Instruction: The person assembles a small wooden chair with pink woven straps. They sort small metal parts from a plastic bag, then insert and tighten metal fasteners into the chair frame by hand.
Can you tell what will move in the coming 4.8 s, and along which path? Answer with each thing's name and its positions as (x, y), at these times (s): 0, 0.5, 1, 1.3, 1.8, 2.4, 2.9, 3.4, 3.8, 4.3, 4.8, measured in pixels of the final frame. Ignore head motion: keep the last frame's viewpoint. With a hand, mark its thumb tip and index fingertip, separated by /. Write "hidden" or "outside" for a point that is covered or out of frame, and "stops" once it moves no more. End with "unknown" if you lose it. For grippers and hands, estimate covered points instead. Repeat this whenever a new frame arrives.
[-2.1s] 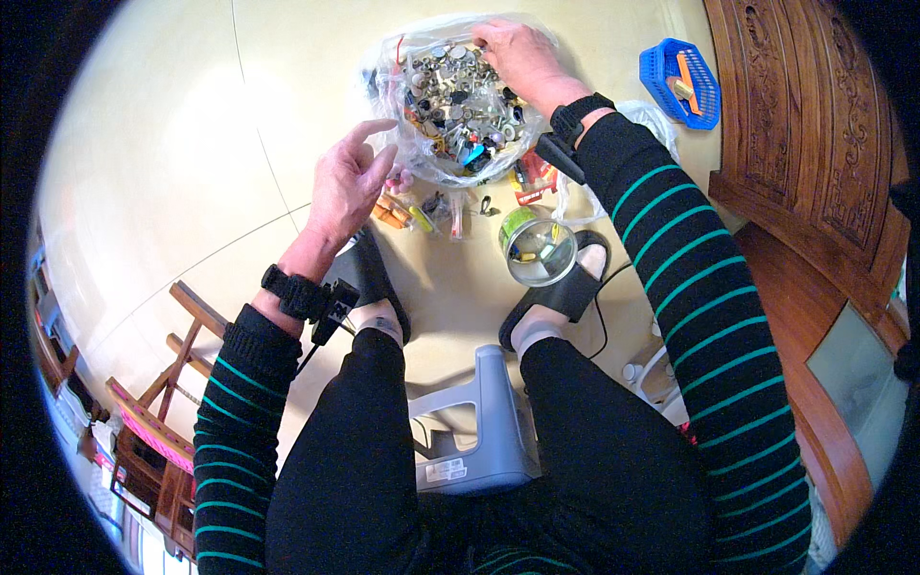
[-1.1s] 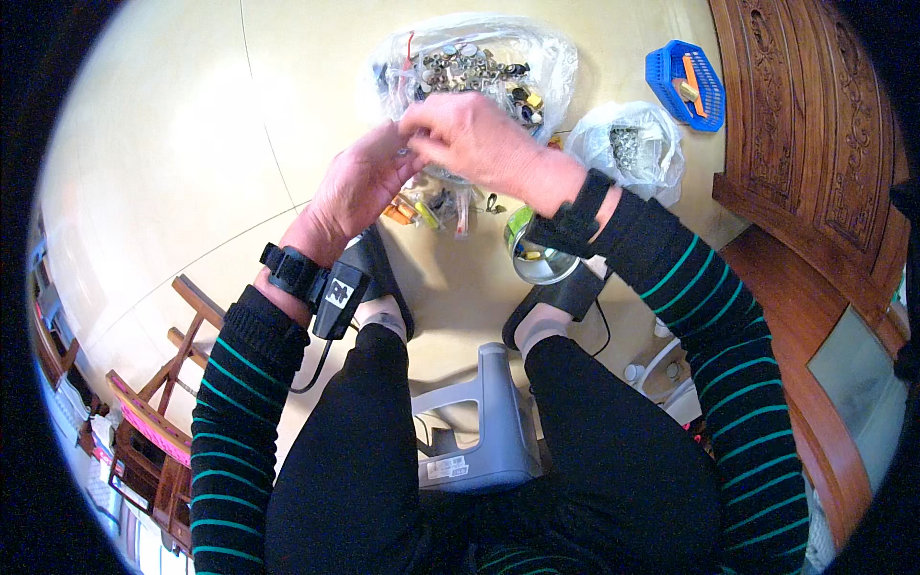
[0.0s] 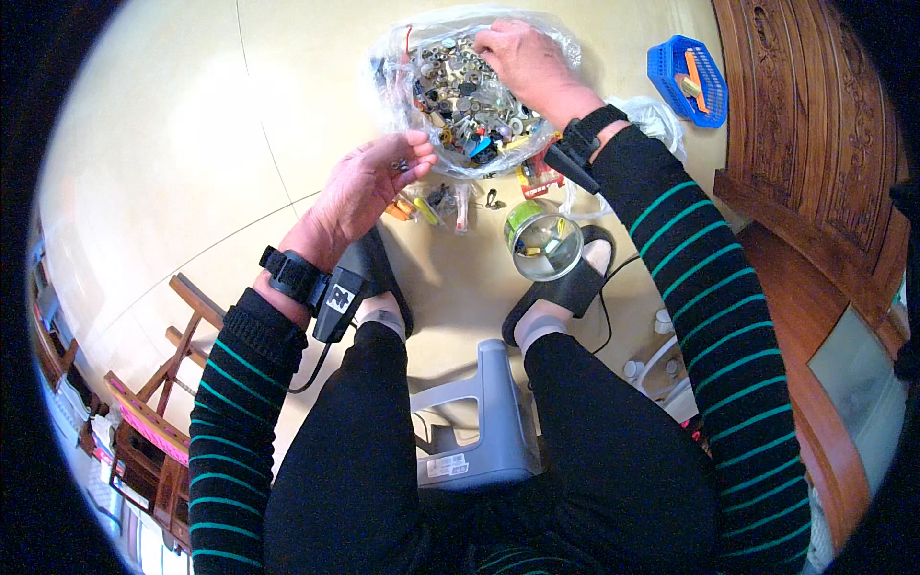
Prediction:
right hand: (487, 51)/(488, 46) (486, 56)/(487, 52) (467, 54)/(469, 45) (457, 57)/(460, 50) (485, 48)/(484, 37) (412, 130)/(408, 119) (484, 57)/(482, 52) (483, 53)/(481, 45) (477, 45)/(474, 39) (489, 41)/(482, 42) (475, 73)/(477, 63)

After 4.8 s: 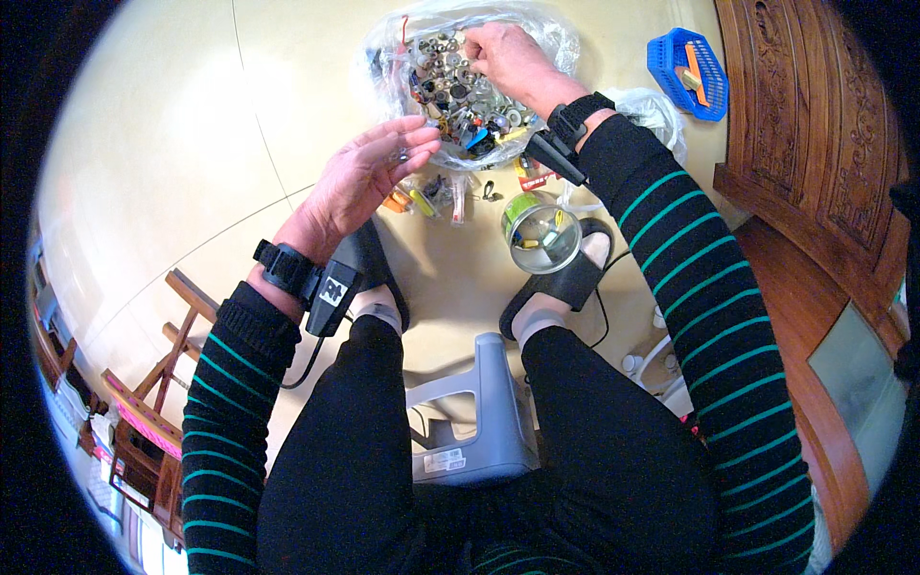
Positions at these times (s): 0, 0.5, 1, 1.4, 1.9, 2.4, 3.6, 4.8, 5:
handful of small metal nuts: (401, 155) (399, 156) (401, 156) (399, 157) hidden hidden hidden (426, 164) (425, 161)
left hand: (402, 135)/(422, 121) (400, 135)/(420, 122) (403, 135)/(423, 122) (400, 135)/(421, 122) (381, 125)/(406, 110) (380, 121)/(408, 120) (388, 123)/(413, 124) (440, 129)/(463, 133) (437, 123)/(462, 130)
right hand: (472, 64)/(474, 54) (477, 56)/(481, 48) (488, 58)/(491, 51) (498, 38)/(498, 35) (383, 144)/(377, 135) (435, 48)/(430, 38) (438, 60)/(422, 55) (519, 117)/(480, 94) (508, 118)/(479, 103)

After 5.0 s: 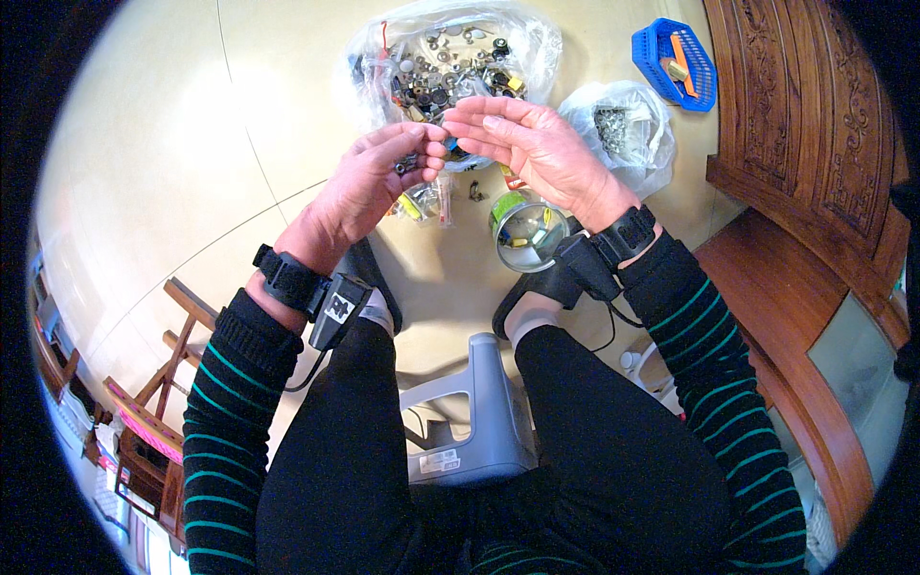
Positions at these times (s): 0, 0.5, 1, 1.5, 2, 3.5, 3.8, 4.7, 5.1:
large clear plastic bag of mixed hardware: (457, 78) (457, 78) (457, 78) (457, 78) (457, 78) (452, 93) (444, 92) stops
handful of small metal nuts: (407, 164) (403, 148) (416, 140) (504, 140) hidden hidden hidden hidden hidden
left hand: (417, 126)/(442, 131) (382, 105)/(436, 106) (374, 87)/(450, 92) (432, 142)/(467, 105) (443, 187)/(461, 150) (383, 131)/(401, 68) (382, 135)/(383, 53) (371, 127)/(373, 58) (384, 131)/(400, 80)
right hand: (487, 117)/(458, 104) (481, 102)/(459, 93) (482, 90)/(439, 103) (506, 112)/(485, 121) (617, 139)/(615, 124) (513, 110)/(498, 54) (497, 114)/(485, 41) (468, 57)/(451, 47) (474, 100)/(461, 95)

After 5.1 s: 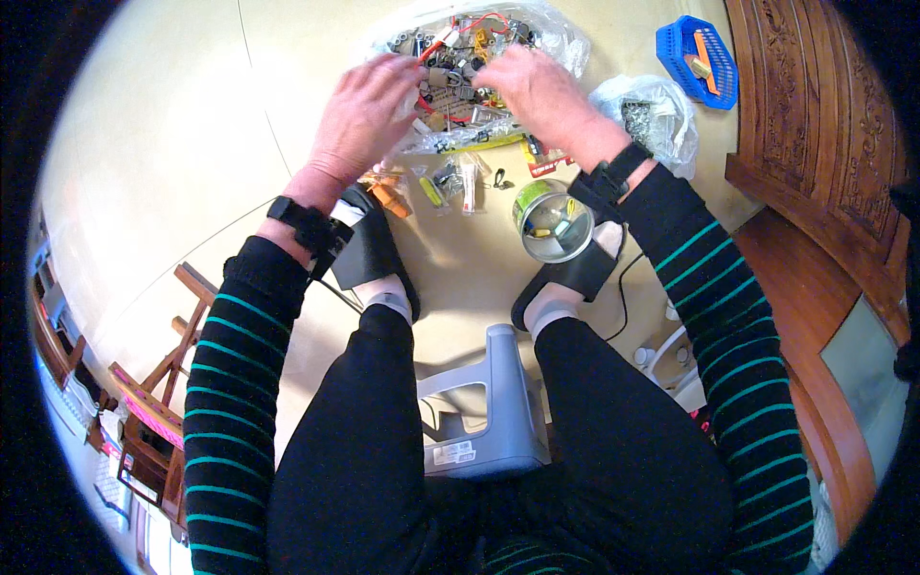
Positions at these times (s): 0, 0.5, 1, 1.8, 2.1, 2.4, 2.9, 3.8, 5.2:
large clear plastic bag of mixed hardware: (467, 78) (476, 80) (477, 81) (480, 82) (479, 82) (480, 83) (479, 83) (479, 84) (443, 80)
single dark metal nut: hidden hidden hidden hidden hidden hidden hidden (514, 80) (565, 133)
left hand: (409, 116)/(427, 65) (412, 132)/(431, 116) (411, 146)/(427, 124) (406, 136)/(421, 128) (406, 136)/(422, 130) (406, 138)/(422, 129) (422, 155)/(422, 132) (416, 153)/(427, 131) (354, 207)/(363, 178)
right hand: (502, 88)/(488, 82) (509, 88)/(486, 81) (527, 55)/(508, 38) (518, 82)/(520, 76) (502, 85)/(502, 76) (497, 86)/(496, 76) (483, 85)/(483, 77) (521, 82)/(510, 70) (575, 124)/(565, 129)

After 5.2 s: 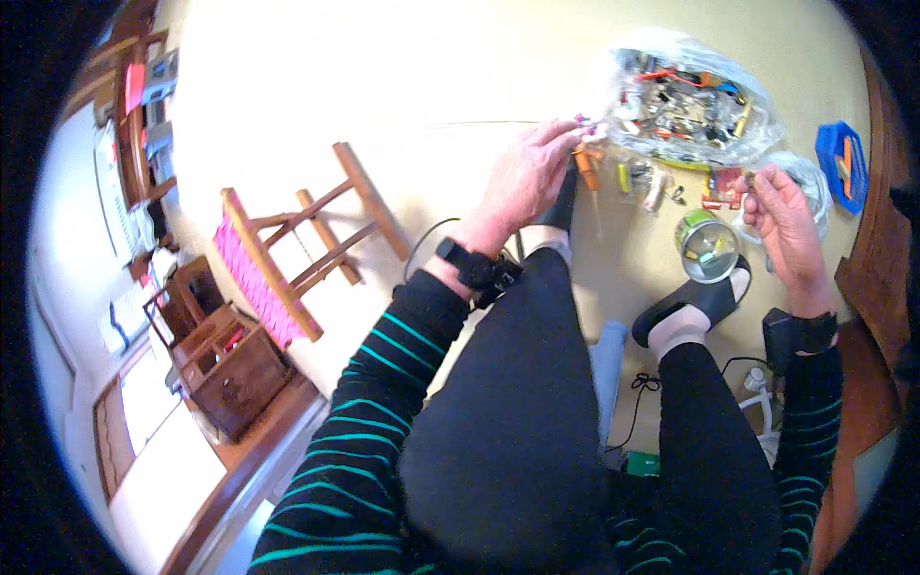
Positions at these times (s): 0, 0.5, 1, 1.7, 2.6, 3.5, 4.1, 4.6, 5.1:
small wooden chair with pink woven straps: (295, 247) (295, 247) (296, 241) (333, 230) (327, 213) (320, 213) (318, 199) stops
single dark metal nut: (749, 178) (535, 149) hidden hidden (382, 183) hidden hidden hidden (415, 143)
left hand: (565, 161)/(584, 141) (345, 290)/(324, 291) (324, 256)/(301, 253) (398, 239)/(363, 226) (413, 200)/(358, 190) (311, 306)/(280, 287) (319, 309)/(291, 293) (322, 309)/(295, 293) (327, 309)/(299, 294)
right hand: (758, 175)/(750, 175) (543, 146)/(537, 141) (420, 193)/(424, 201) (397, 212)/(404, 208) (384, 186)/(388, 182) (375, 185)/(380, 182) (370, 165)/(373, 156) (361, 155)/(368, 154) (415, 145)/(388, 130)

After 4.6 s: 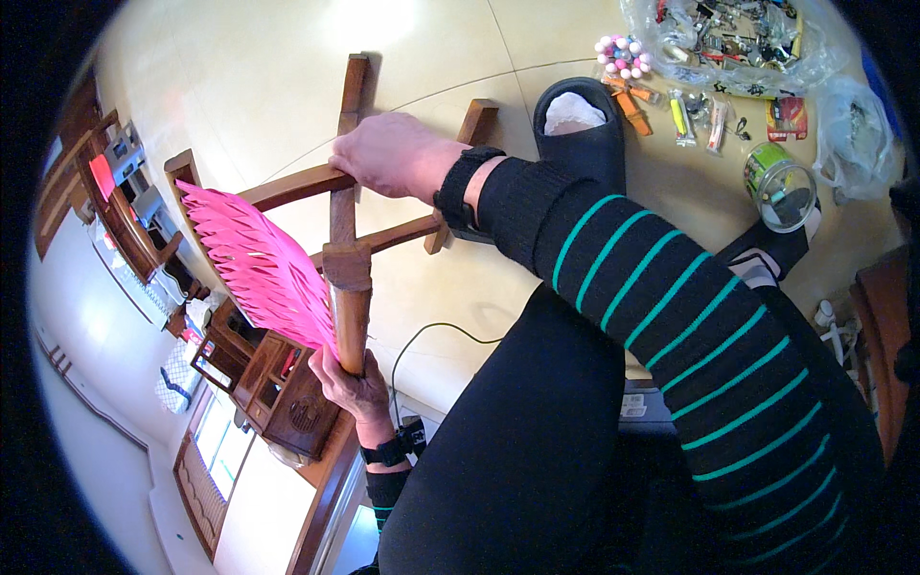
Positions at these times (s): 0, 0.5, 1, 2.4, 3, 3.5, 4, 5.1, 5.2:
small wooden chair with pink woven straps: (308, 226) (312, 224) (311, 224) (280, 113) (300, 197) (318, 226) (323, 233) (332, 229) (324, 230)
single dark metal nut: hidden (409, 126) hidden hidden (367, 156) hidden hidden hidden hidden
left hand: (362, 344)/(326, 338) (367, 343)/(331, 339) (369, 342)/(330, 338) (188, 220)/(173, 192) (298, 330)/(283, 312) (444, 351)/(412, 338) (362, 211)/(361, 197) (384, 223)/(375, 206) (387, 220)/(375, 204)
right hand: (348, 160)/(356, 155) (409, 130)/(369, 121) (366, 149)/(360, 142) (454, 91)/(436, 97) (392, 162)/(370, 148) (367, 166)/(369, 160) (354, 171)/(372, 162) (353, 173)/(374, 177) (352, 176)/(367, 174)

